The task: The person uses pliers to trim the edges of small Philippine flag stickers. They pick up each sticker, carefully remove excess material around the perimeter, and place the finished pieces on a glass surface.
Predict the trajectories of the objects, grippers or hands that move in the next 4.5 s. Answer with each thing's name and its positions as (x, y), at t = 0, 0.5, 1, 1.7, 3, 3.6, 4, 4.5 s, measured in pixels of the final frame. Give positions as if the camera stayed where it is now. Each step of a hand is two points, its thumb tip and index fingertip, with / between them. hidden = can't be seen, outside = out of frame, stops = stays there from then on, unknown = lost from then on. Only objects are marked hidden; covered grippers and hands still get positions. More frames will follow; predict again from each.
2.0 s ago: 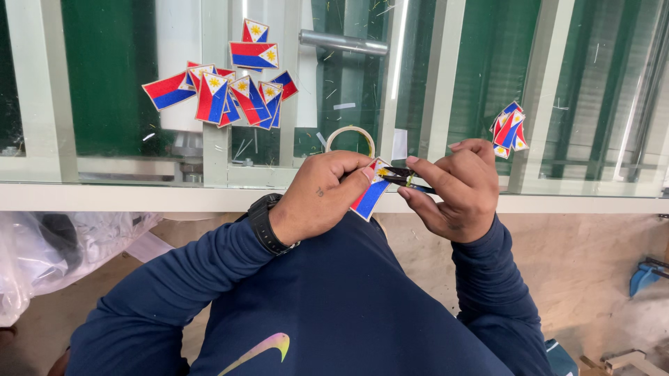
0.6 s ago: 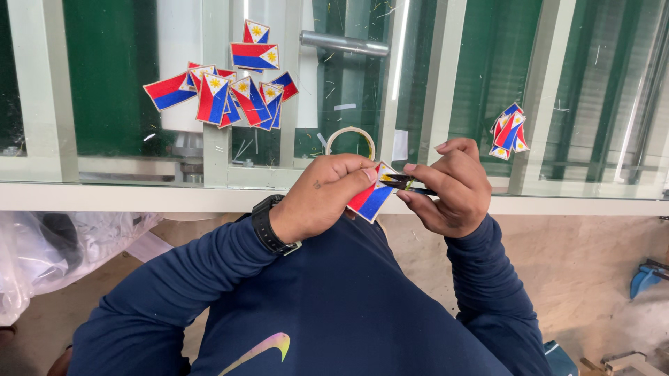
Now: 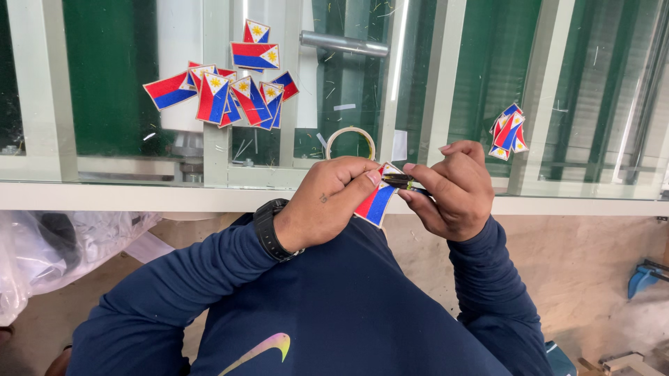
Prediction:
Philippine flag patch: (377, 195) (375, 192) (376, 189) (378, 188) (384, 191) (382, 188) (383, 189) (382, 182)
black thread snips: (408, 183) (412, 181) (408, 181) (410, 181) (416, 186) (415, 184) (415, 184) (418, 192)

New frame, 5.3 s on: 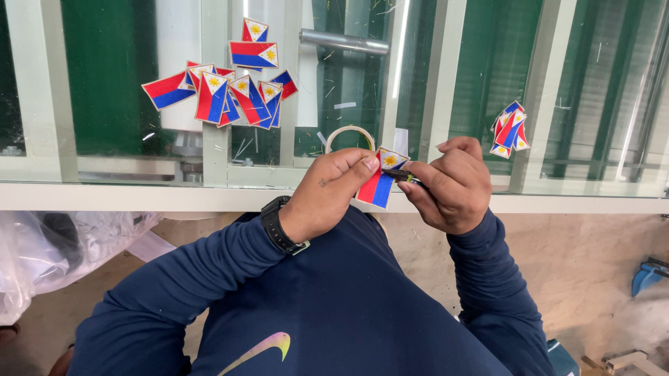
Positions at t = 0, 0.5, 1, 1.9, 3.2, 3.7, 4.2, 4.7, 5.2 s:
Philippine flag patch: (380, 178) (364, 177) (360, 177) (345, 191) (327, 186) (316, 187) (318, 183) (325, 188) (360, 151)
black thread snips: (408, 176) (390, 149) (395, 133) (379, 182) (388, 185) (363, 179) (361, 173) (365, 176) (404, 148)
left hand: (372, 159)/(389, 165) (361, 155)/(373, 159) (357, 165)/(356, 163) (348, 185)/(353, 178) (329, 168)/(349, 163) (319, 170)/(342, 162) (322, 167)/(341, 159) (327, 171)/(349, 163) (319, 187)/(313, 180)
right hand: (396, 182)/(411, 165) (377, 154)/(380, 149) (379, 130)/(378, 132) (357, 182)/(360, 179) (380, 198)/(385, 166) (355, 195)/(359, 162) (353, 189)/(359, 159) (358, 186)/(362, 162) (381, 144)/(384, 137)

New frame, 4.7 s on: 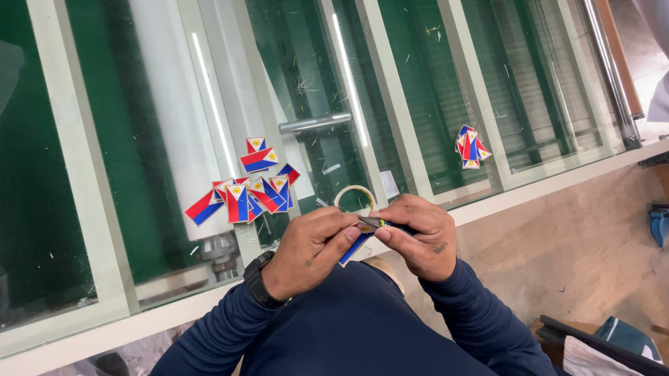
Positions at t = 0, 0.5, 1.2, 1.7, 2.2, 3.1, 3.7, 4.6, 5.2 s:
Philippine flag patch: (356, 242) (366, 206) (475, 147) (474, 145) (479, 146) (505, 147) (392, 181) (354, 194) (342, 223)
black thread snips: (380, 223) (398, 192) (432, 212) (476, 156) (489, 157) (518, 160) (418, 188) (389, 198) (389, 236)
left hand: (354, 229)/(366, 219) (345, 244)/(338, 241) (264, 224)/(263, 215) (282, 233)/(280, 219) (292, 235)/(291, 224) (299, 243)/(300, 230) (364, 233)/(360, 192) (344, 219)/(347, 208) (339, 221)/(342, 213)
right hand: (379, 232)/(374, 214) (380, 195)/(380, 189) (421, 204)/(430, 196) (462, 153)/(471, 141) (469, 154)/(475, 151) (496, 140)/(493, 149) (405, 187)/(396, 190) (373, 201)/(365, 207) (358, 243)/(359, 216)

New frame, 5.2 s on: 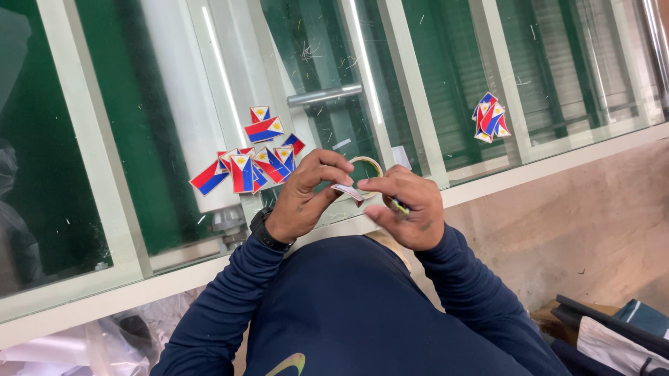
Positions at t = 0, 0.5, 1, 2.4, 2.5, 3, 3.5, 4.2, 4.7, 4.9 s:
Philippine flag patch: (349, 193) (314, 161) (343, 178) (330, 175) (309, 180) (287, 187) (333, 183) (326, 180) (344, 186) (342, 189)
black thread snips: (398, 206) (381, 172) (373, 187) (431, 134) (432, 140) (364, 190) (402, 202) (406, 207) (401, 219) (401, 224)
roll of white tape: (363, 176) (363, 176) (363, 176) (363, 176) (363, 176) (361, 179) (374, 173) (383, 173) (382, 183) (378, 187)
left hand: (346, 191)/(349, 183) (305, 165)/(306, 159) (334, 182)/(332, 174) (324, 176)/(318, 173) (310, 184)/(302, 175) (305, 191)/(302, 182) (360, 189)/(352, 162) (328, 176)/(338, 151) (357, 190)/(372, 170) (351, 195)/(361, 183)
right hand: (365, 213)/(367, 184) (394, 175)/(371, 170) (366, 189)/(364, 173) (408, 131)/(401, 133) (409, 138)/(401, 135) (362, 206)/(361, 183) (382, 205)/(383, 194) (386, 204)/(388, 194) (391, 216)/(389, 204) (395, 218)/(389, 209)

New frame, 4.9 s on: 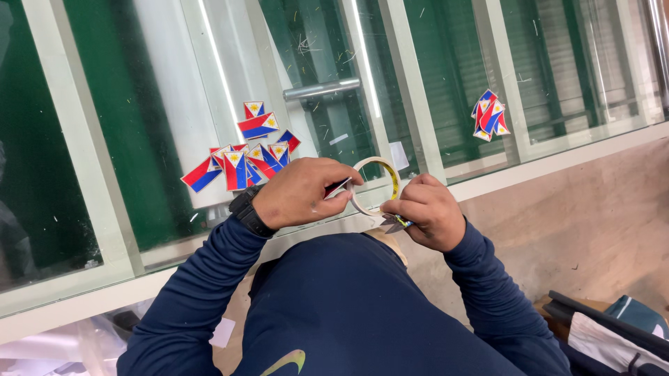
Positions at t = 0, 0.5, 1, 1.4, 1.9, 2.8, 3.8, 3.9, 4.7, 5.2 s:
Philippine flag patch: (338, 188) (330, 186) (320, 183) (324, 174) (316, 173) (317, 171) (307, 182) (306, 179) (320, 180) (327, 181)
black thread snips: (397, 222) (396, 219) (400, 216) (394, 188) (346, 165) (342, 162) (382, 169) (374, 183) (343, 227) (348, 231)
roll of white tape: (374, 186) (370, 186) (372, 185) (353, 169) (349, 172) (342, 170) stops
left hand: (347, 194)/(357, 181) (334, 193)/(352, 180) (339, 186)/(348, 166) (333, 169)/(329, 167) (327, 168)/(325, 165) (324, 166)/(324, 158) (294, 144)/(324, 162) (290, 145)/(327, 155) (319, 183)/(330, 153) (328, 195)/(337, 163)
right hand: (391, 216)/(385, 207) (392, 218)/(384, 204) (391, 220)/(386, 206) (381, 196)/(381, 171) (355, 174)/(349, 159) (350, 168)/(352, 165) (355, 168)/(361, 165) (349, 178)/(355, 173) (337, 199)/(332, 199) (340, 200)/(335, 200)

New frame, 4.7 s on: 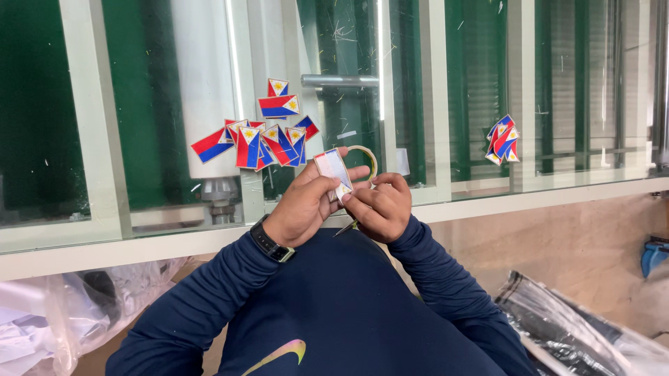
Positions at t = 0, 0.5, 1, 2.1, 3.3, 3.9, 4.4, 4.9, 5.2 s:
Philippine flag patch: (333, 174) (341, 177) (340, 175) (339, 178) (350, 183) (350, 187) (352, 187) (343, 175) (342, 174)
black thread snips: (350, 226) (354, 230) (352, 229) (378, 207) (370, 207) (365, 208) (364, 209) (361, 199) (357, 196)
left hand: (332, 177)/(348, 149) (339, 191)/(353, 160) (341, 188)/(352, 156) (334, 186)/(346, 149) (344, 194)/(361, 154) (346, 217)/(364, 158) (344, 214)/(358, 156) (346, 200)/(346, 182) (350, 188)/(349, 182)
right hand: (348, 197)/(345, 196) (351, 199)/(348, 198) (350, 197)/(348, 197) (372, 216)/(379, 196) (364, 214)/(374, 198) (364, 216)/(372, 201) (369, 217)/(372, 201) (353, 206)/(359, 191) (349, 203)/(354, 190)

